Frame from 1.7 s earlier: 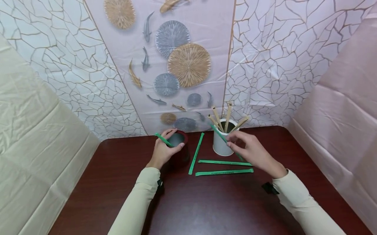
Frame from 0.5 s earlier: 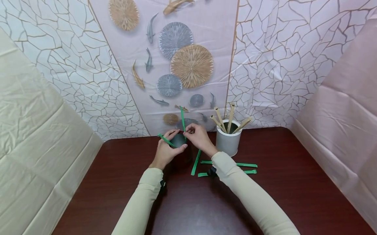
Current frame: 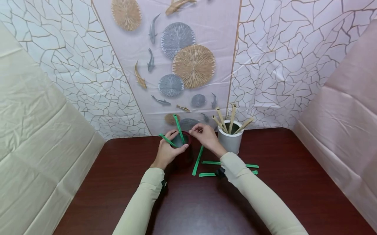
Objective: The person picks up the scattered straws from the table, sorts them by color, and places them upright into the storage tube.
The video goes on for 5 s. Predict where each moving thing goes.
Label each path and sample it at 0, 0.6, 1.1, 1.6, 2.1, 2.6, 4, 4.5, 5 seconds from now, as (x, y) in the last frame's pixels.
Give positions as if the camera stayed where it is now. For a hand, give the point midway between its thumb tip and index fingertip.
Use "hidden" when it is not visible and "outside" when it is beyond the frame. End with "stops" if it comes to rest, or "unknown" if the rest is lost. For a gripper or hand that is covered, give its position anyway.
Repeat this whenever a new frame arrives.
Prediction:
green wrapped straw: (220, 163) (220, 163) (230, 165) (230, 159) (218, 148) (199, 130) (175, 133) stops
right hand: (195, 132) (228, 155) (229, 165) (229, 158) (217, 146) (200, 128) (183, 137) (209, 134) (233, 163)

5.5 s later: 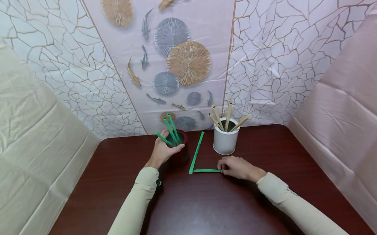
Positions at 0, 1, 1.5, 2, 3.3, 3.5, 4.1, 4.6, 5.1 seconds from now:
green wrapped straw: (221, 171) (185, 115) (173, 131) stops
green wrapped straw: (197, 152) (197, 152) (197, 152) (197, 152) (197, 152) (197, 152) (196, 153) (199, 153) (192, 120)
right hand: (224, 169) (187, 120) (180, 140) (182, 139) (188, 127) (193, 131) (200, 147) (202, 147) (197, 117)

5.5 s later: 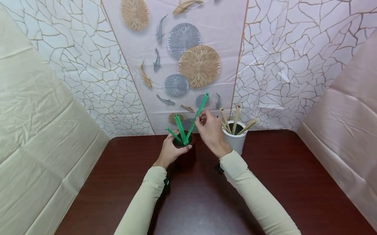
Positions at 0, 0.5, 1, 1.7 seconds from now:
green wrapped straw: (196, 118) (192, 129) (189, 132) (190, 133)
right hand: (201, 118) (195, 133) (201, 126) (198, 126)

